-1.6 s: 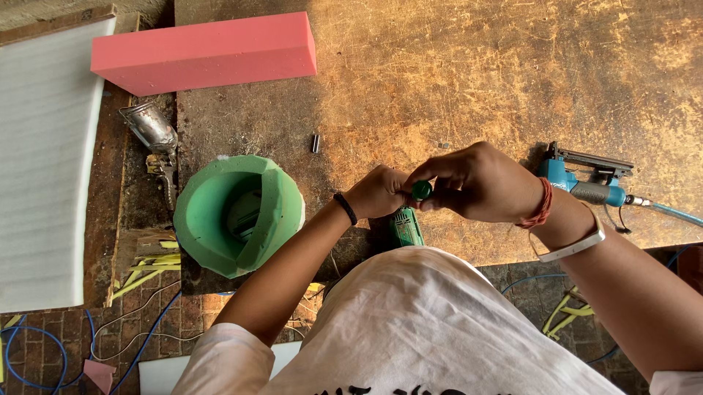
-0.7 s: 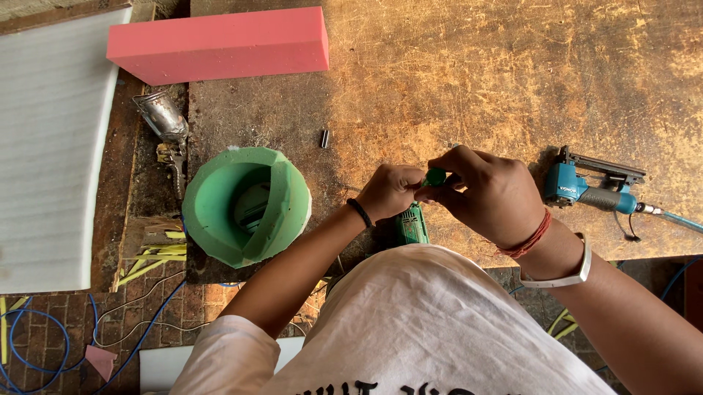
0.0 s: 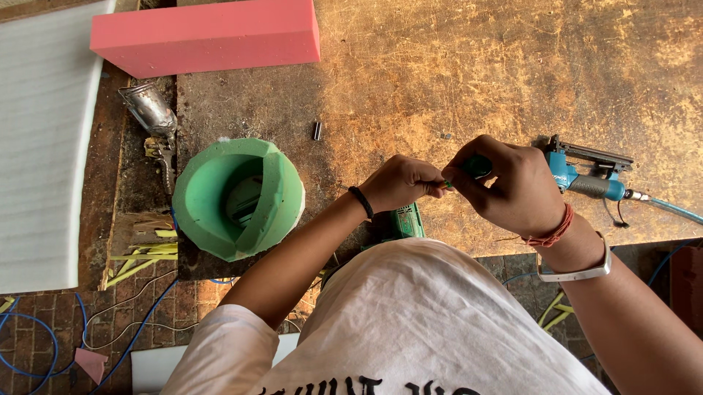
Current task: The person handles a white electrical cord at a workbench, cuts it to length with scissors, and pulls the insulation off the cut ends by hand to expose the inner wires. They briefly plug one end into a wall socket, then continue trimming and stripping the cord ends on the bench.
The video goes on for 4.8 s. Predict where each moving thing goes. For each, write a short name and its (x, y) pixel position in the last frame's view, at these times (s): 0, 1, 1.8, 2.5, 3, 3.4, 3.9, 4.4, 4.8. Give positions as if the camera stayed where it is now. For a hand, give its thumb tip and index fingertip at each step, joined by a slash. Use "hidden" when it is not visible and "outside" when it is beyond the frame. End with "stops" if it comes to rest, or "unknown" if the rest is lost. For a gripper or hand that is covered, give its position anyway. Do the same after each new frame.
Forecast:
green-handled screwdriver with yellow shaft: (459, 176) (453, 171) (450, 167) (447, 164) (431, 166) (421, 159) (421, 158) (423, 151) (413, 165)
left hand: (443, 194)/(444, 187) (440, 189)/(440, 184) (437, 188)/(436, 183) (434, 187)/(431, 181) (424, 192)/(431, 166) (422, 182)/(428, 170) (423, 190)/(423, 149) (422, 185)/(421, 151) (422, 172)/(430, 136)
right hand: (453, 172)/(457, 165) (443, 172)/(450, 163) (437, 168)/(444, 157) (432, 166)/(443, 155) (425, 176)/(448, 148) (417, 162)/(425, 137) (403, 169)/(436, 144) (407, 160)/(439, 138) (415, 148)/(404, 136)

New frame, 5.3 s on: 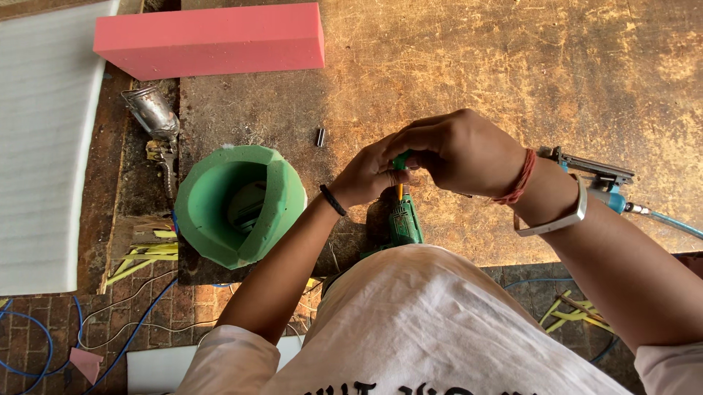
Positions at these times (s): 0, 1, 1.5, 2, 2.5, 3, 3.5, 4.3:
green-handled screwdriver with yellow shaft: (400, 171) (394, 155) (403, 159) (397, 153) (395, 153) (392, 154) (391, 158) (399, 161)
left hand: (408, 177)/(416, 139) (422, 147)/(413, 149) (428, 151)/(418, 147) (409, 146)/(402, 129) (392, 143)/(399, 133) (393, 151)/(403, 139) (409, 154)/(406, 148) (428, 160)/(412, 156)
right hand: (402, 162)/(385, 153) (389, 148)/(428, 125) (405, 143)/(427, 120) (379, 134)/(420, 109) (396, 124)/(395, 117) (372, 142)/(376, 127) (381, 138)/(419, 130) (367, 148)/(366, 114)

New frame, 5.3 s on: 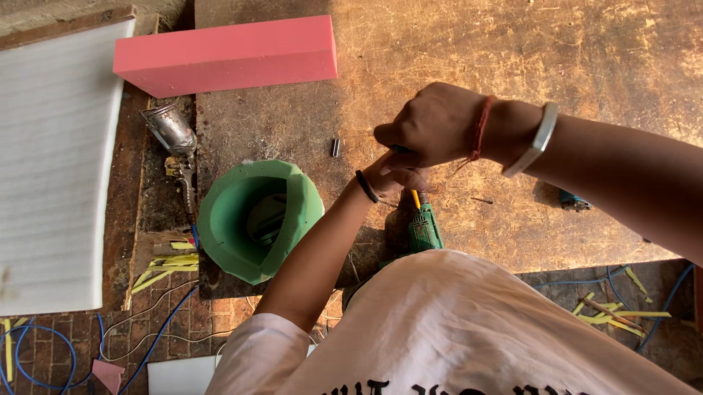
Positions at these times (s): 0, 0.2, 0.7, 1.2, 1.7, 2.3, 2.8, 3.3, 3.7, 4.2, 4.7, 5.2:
green-handled screwdriver with yellow shaft: (410, 179) (404, 174) (410, 179) (412, 174) (415, 170) (417, 192) (421, 191) (419, 194) (418, 196) (416, 205) (418, 197) (421, 190)
left hand: (418, 187)/(417, 177) (430, 172)/(407, 170) (421, 186)/(421, 163) (433, 155)/(423, 152) (434, 163)/(425, 152) (431, 173)/(438, 161) (447, 154)/(439, 128) (456, 164)/(442, 138) (433, 176)/(430, 152) (421, 181)/(433, 174) (447, 160)/(439, 149) (449, 165)/(455, 151)
right hand: (394, 165)/(408, 137) (399, 154)/(392, 145) (397, 166)/(415, 144) (371, 154)/(395, 133) (386, 148)/(405, 132) (380, 176)/(370, 173) (380, 193)/(339, 136) (367, 189)/(343, 130) (358, 186)/(327, 137) (346, 213)/(323, 161) (358, 200)/(342, 150) (359, 180)/(343, 124)

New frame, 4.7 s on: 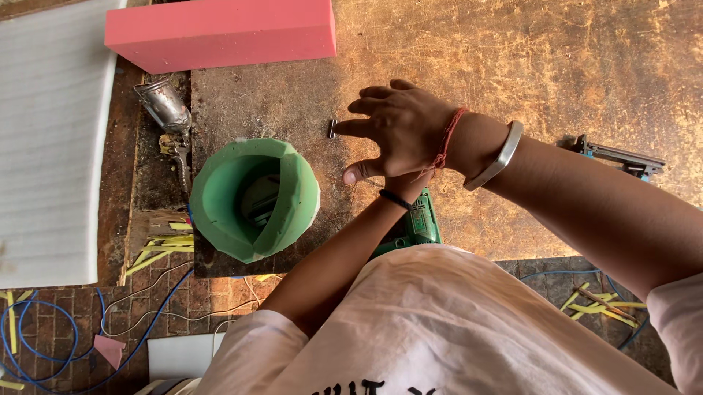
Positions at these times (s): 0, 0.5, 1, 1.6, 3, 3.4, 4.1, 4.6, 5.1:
green-handled screwdriver with yellow shaft: (409, 180) (413, 172) (534, 118) (494, 132) hidden hidden hidden hidden hidden
white electrical cord: (151, 313) (151, 313) (151, 313) (151, 313) (151, 313) (287, 371) outside outside outside
thin metal cutter blade: (373, 183) hidden hidden (351, 266) hidden hidden hidden hidden hidden
left hand: (445, 143)/(437, 132) (447, 148)/(453, 134) (413, 186)/(404, 174) (368, 284)/(365, 280) (351, 376)/(349, 375) (374, 358)/(377, 355) outside/(269, 386) outside outside
right hand: (352, 180)/(337, 128) (352, 159)/(338, 101) (564, 122)/(573, 111) (484, 153)/(495, 139) (357, 330)/(341, 325) (350, 345)/(354, 330) (293, 383)/(292, 373) (250, 307)/(256, 314) (404, 296)/(410, 303)

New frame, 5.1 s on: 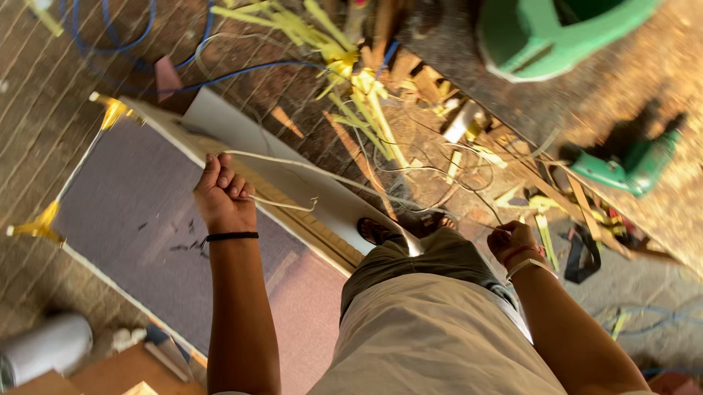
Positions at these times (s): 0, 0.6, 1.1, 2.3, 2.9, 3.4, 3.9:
white electrical cord: (351, 184) (386, 228) (385, 135) (499, 212) (437, 211) (382, 135) (372, 153)
thin metal cutter blade: hidden hidden hidden (509, 170) (418, 161) hidden hidden
left hand: (205, 155)/(224, 159) (343, 176)/(349, 168) (286, 131)/(298, 131) (515, 189)/(511, 190) (420, 154)/(421, 163) (348, 125)/(362, 111) (252, 196)/(259, 204)
right hand: (499, 217)/(505, 225) (446, 206)/(440, 194) (502, 153)/(504, 147) (473, 205)/(469, 224) (438, 219)/(439, 214) (395, 140)/(384, 149) outside

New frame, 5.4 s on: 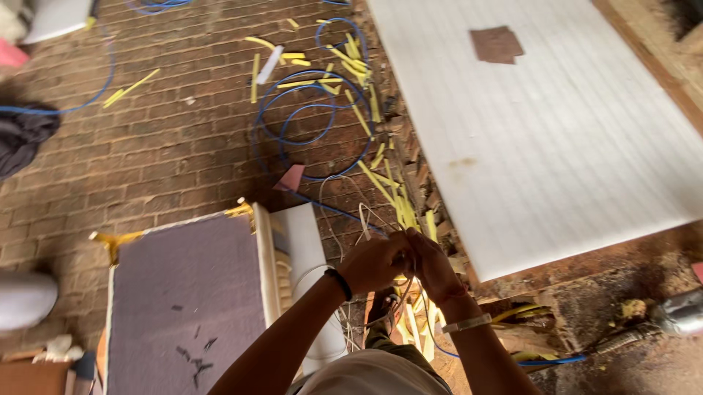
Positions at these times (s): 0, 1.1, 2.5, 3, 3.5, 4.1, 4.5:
white electrical cord: (390, 241) (546, 101) hidden hidden hidden hidden hidden
left hand: (404, 255)/(404, 250) (455, 132)/(454, 137) (185, 94)/(194, 98) (160, 45)/(167, 50) outside outside outside
right hand: (410, 232)/(394, 240) (525, 99)/(544, 91) outside outside outside outside outside

